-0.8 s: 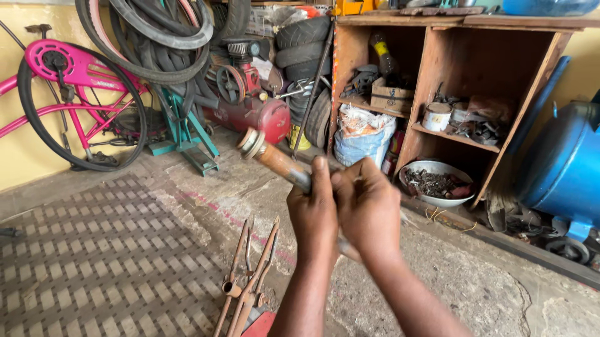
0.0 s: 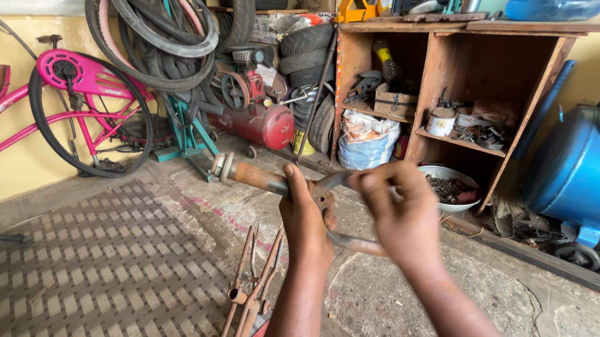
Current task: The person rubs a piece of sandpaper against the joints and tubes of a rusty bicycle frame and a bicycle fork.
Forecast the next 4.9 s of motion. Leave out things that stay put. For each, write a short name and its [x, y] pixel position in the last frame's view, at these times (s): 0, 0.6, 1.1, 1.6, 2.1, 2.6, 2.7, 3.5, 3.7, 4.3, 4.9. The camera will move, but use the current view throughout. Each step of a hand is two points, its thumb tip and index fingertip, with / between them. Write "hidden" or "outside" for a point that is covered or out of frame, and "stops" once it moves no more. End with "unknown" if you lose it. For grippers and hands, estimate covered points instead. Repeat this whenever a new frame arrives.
rusty bicycle fork: [321, 190] [350, 193] [351, 180] [314, 147] [306, 153] [309, 142] [308, 143] [315, 146] [318, 150] [330, 157] [336, 162]
brown piece of sandpaper: hidden hidden hidden hidden [380, 158] [389, 163] [391, 164] [397, 168] [384, 180] stops
left hand: [288, 167]/[317, 184] [327, 170]/[342, 195] [335, 162]/[337, 182] [304, 150]/[319, 158] [316, 164]/[319, 158] [303, 167]/[320, 131] [303, 170]/[316, 132] [323, 174]/[315, 128] [328, 180]/[322, 130] [335, 184]/[340, 139] [343, 193]/[346, 142]
right hand: [368, 177]/[370, 182] [377, 157]/[381, 165] [388, 179]/[396, 144] [379, 190]/[388, 171] [387, 170]/[378, 150] [380, 173]/[367, 169] [390, 173]/[375, 164] [407, 171]/[404, 154] [370, 187]/[376, 181] [368, 179]/[369, 184] [376, 175]/[379, 188]

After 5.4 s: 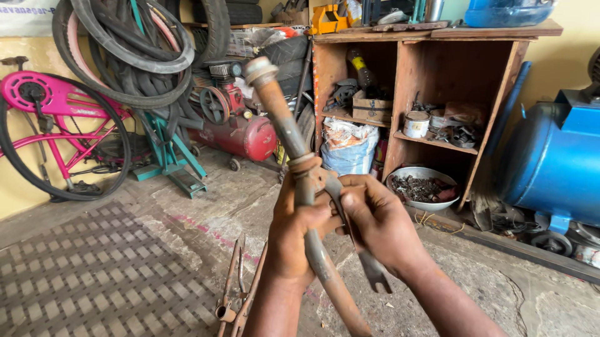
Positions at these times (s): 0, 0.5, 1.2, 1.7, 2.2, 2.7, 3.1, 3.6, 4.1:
rusty bicycle fork: [311, 178] [311, 172] [304, 128] [382, 80] [383, 93] [368, 90] [270, 114] [225, 161] [190, 179]
brown piece of sandpaper: [352, 220] [367, 199] [383, 213] [416, 191] [404, 197] [407, 189] [403, 187] [365, 164] [335, 218]
left hand: [317, 213]/[321, 164] [320, 208]/[319, 153] [285, 172]/[309, 161] [340, 188]/[370, 196] [367, 208]/[389, 196] [330, 186]/[339, 173] [264, 175]/[290, 182] [269, 179]/[286, 190] [242, 169]/[268, 188]
right hand: [347, 191]/[339, 195] [371, 175]/[362, 183] [387, 172]/[376, 178] [434, 150]/[418, 159] [416, 163]/[398, 172] [422, 158]/[413, 163] [423, 155]/[419, 158] [359, 178]/[352, 183] [329, 222]/[332, 218]

